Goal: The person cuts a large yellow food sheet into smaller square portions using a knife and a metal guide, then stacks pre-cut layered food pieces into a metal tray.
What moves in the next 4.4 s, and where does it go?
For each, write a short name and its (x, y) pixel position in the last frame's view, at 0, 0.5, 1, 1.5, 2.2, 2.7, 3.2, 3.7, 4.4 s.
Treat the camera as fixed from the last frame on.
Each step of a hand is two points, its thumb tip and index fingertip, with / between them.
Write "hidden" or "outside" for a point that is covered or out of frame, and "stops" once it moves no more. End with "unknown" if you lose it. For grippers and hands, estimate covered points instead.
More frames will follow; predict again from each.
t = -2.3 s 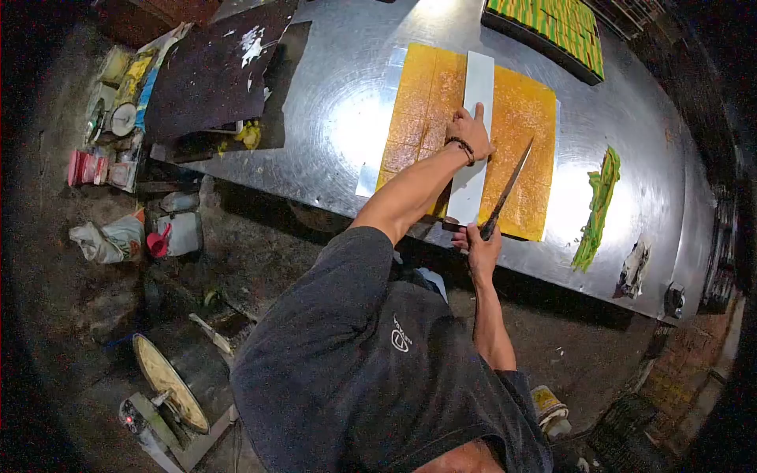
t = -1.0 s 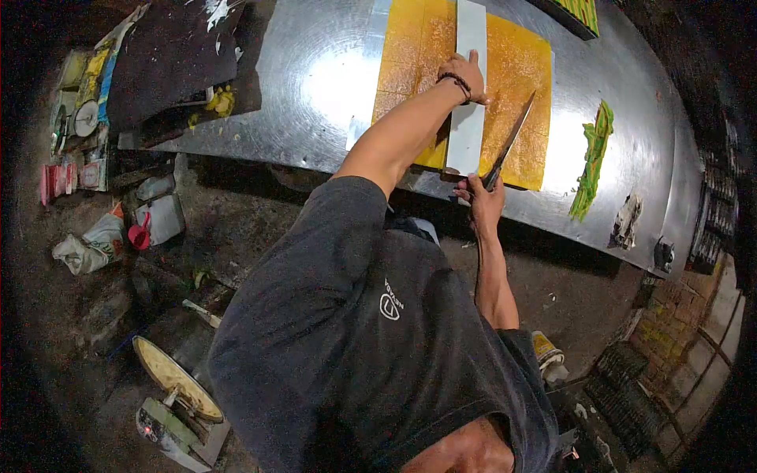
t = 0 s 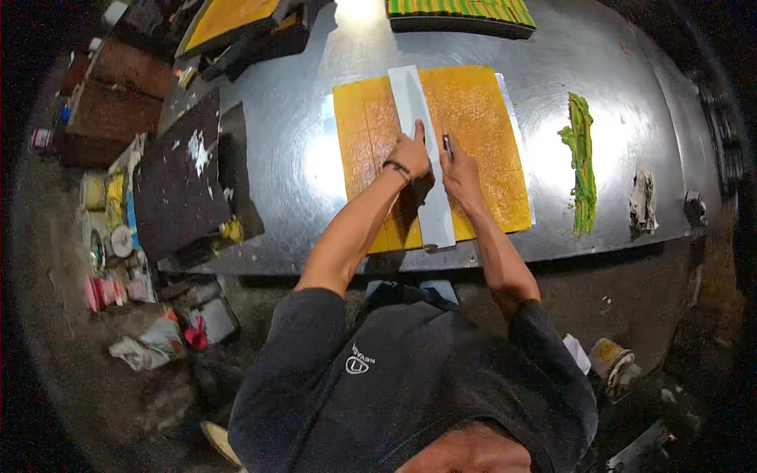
long black-handled knife: (446, 130) (427, 93) (432, 96) (434, 105) (437, 115) (445, 149) (456, 183) (460, 209) (470, 259)
left hand: (422, 156)/(416, 122) (417, 156)/(417, 121) (417, 158)/(418, 122) (417, 157)/(417, 120) (418, 154)/(419, 120) (430, 181)/(419, 120) stops
right hand: (443, 151)/(448, 137) (433, 116)/(434, 109) (436, 118)/(436, 111) (439, 128)/(438, 125) (444, 147)/(443, 144) (451, 173)/(451, 164) (461, 208)/(462, 200) (463, 242)/(465, 226) (468, 287)/(470, 269)

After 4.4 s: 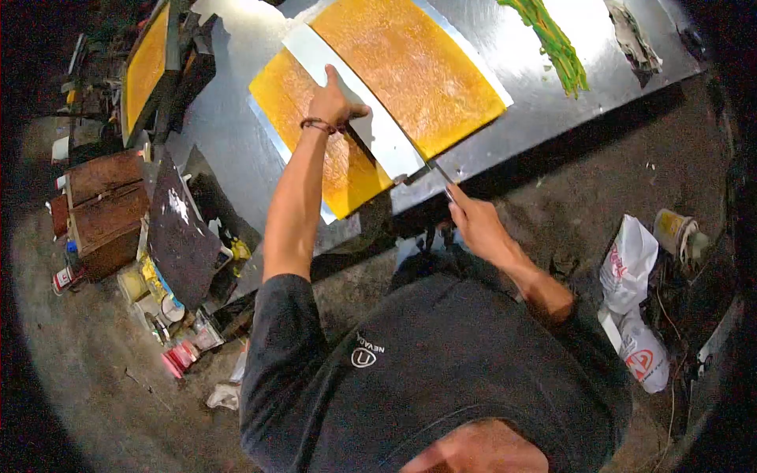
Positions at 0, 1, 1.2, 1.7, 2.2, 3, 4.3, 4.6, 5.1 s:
long white cutting guide: (356, 101) (355, 100) (355, 100) (333, 101) (291, 178) (279, 241) (372, 76) stops
long black-handled knife: (442, 174) (463, 219) (483, 197) (393, 58) outside (266, 156) (449, 71) (443, 71) (444, 75)
left hand: (366, 112)/(325, 68) (368, 108)/(323, 66) (375, 103)/(322, 68) (345, 90)/(295, 77) (294, 163)/(251, 164) (280, 231)/(245, 229) (391, 64)/(351, 46) stops
right hand: (453, 206)/(449, 185) (491, 270)/(491, 250) (491, 252)/(498, 229) (423, 104)/(426, 88) (401, 25)/(406, 16) (299, 163)/(289, 153) (442, 141)/(459, 133) stops

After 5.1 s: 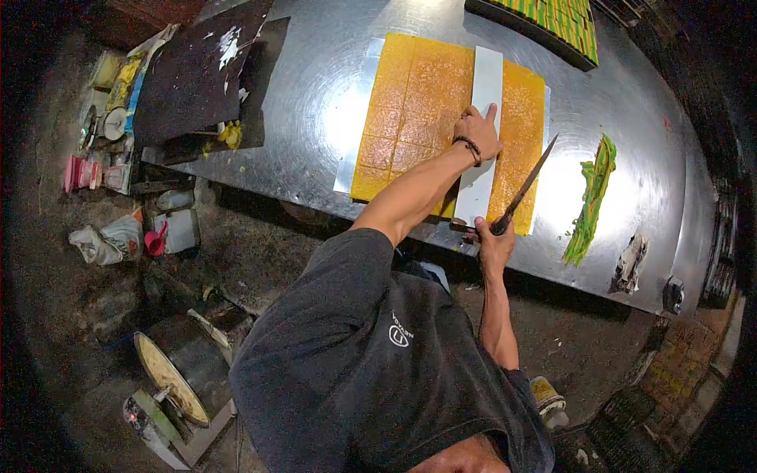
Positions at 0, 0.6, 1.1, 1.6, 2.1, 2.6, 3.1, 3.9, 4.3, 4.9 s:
long black-handled knife: (525, 187) (527, 189) (519, 183) (517, 96) (516, 88) (515, 92) (521, 91) (512, 108) (510, 135) (511, 170)
left hand: (501, 143)/(489, 104) (495, 152)/(490, 106) (479, 154)/(491, 108) (480, 131)/(496, 106) (478, 132)/(496, 106) (479, 133)/(497, 107) (476, 134)/(494, 107) (483, 133)/(498, 107) (477, 154)/(499, 106) (478, 160)/(495, 106)
right hand: (481, 218)/(492, 225) (482, 219)/(494, 226) (489, 218)/(500, 223) (511, 120)/(516, 113) (512, 107)/(513, 104) (511, 111)/(513, 110) (514, 111)/(515, 111) (509, 130)/(508, 124) (507, 161)/(508, 154) (505, 197)/(506, 190)

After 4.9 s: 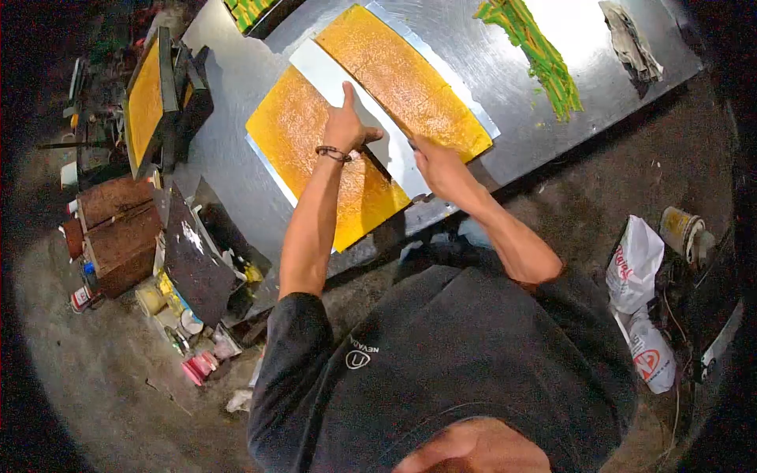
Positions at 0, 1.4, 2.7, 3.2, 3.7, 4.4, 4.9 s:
long white cutting guide: (361, 118) (368, 122) (365, 119) (382, 95) stops
long black-handled knife: (396, 124) (456, 197) (432, 135) (463, 118) (462, 97) (458, 100) (455, 102)
left hand: (379, 137)/(342, 85) (380, 134)/(344, 87) (382, 106)/(332, 82) (399, 85)/(350, 65) stops
right hand: (415, 151)/(414, 141) (467, 224)/(465, 202) (442, 195)/(457, 181) (455, 164)/(465, 153) (458, 159)/(468, 151) (454, 162)/(465, 155) (452, 161)/(463, 157)

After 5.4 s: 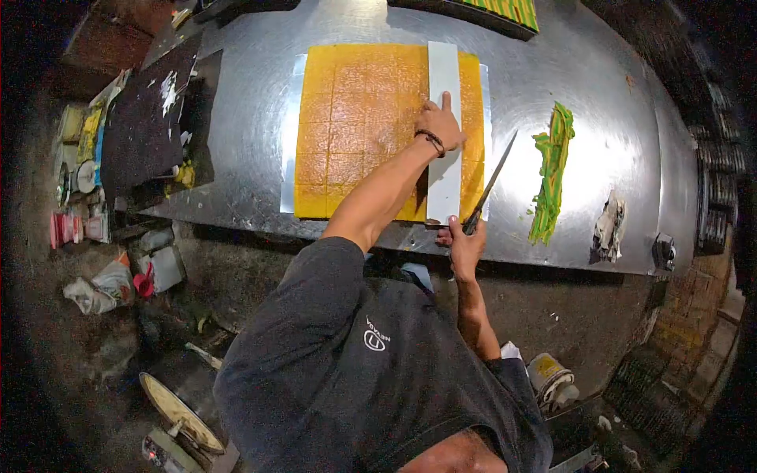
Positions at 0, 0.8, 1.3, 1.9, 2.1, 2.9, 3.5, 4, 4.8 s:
long white cutting guide: (446, 130) (443, 130) (444, 132) (445, 131) (444, 131) (445, 133) (452, 141) stops
long black-handled knife: (491, 184) (490, 184) (489, 185) (493, 187) (492, 186) (488, 188) (503, 202) (492, 197) (494, 196)
left hand: (466, 136)/(443, 93) (462, 137)/(441, 93) (462, 136)/(441, 93) (460, 140)/(442, 92) (461, 141)/(441, 92) (460, 139)/(441, 92) (450, 147)/(447, 95) stops

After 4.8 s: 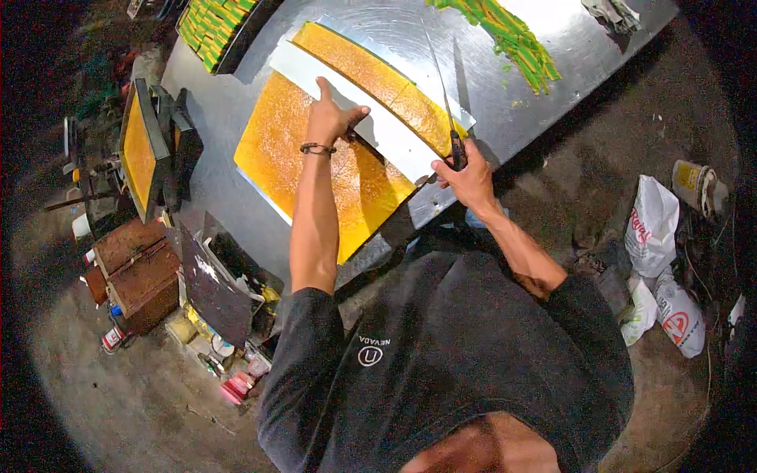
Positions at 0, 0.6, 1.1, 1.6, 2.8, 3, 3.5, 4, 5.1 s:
long white cutting guide: (358, 109) (352, 108) (352, 104) (344, 103) (347, 102) (349, 104) (349, 104) (348, 105) (352, 100)
long black-handled knife: (446, 99) (442, 111) (316, 63) (308, 57) (308, 58) (311, 57) (310, 57) (318, 59) (425, 113)
left hand: (368, 109)/(317, 79) (369, 110)/(315, 80) (352, 105)/(313, 80) (345, 104)/(311, 80) (340, 103)/(312, 80) (353, 106)/(315, 81) (359, 105)/(314, 79) (344, 102)/(315, 78) (356, 79)/(307, 69)
right hand: (437, 161)/(450, 153) (438, 162)/(450, 151) (341, 83)/(335, 66) (328, 74)/(328, 64) (331, 75)/(328, 63) (334, 75)/(330, 65) (332, 74)/(331, 67) (336, 77)/(333, 65) (435, 164)/(448, 140)

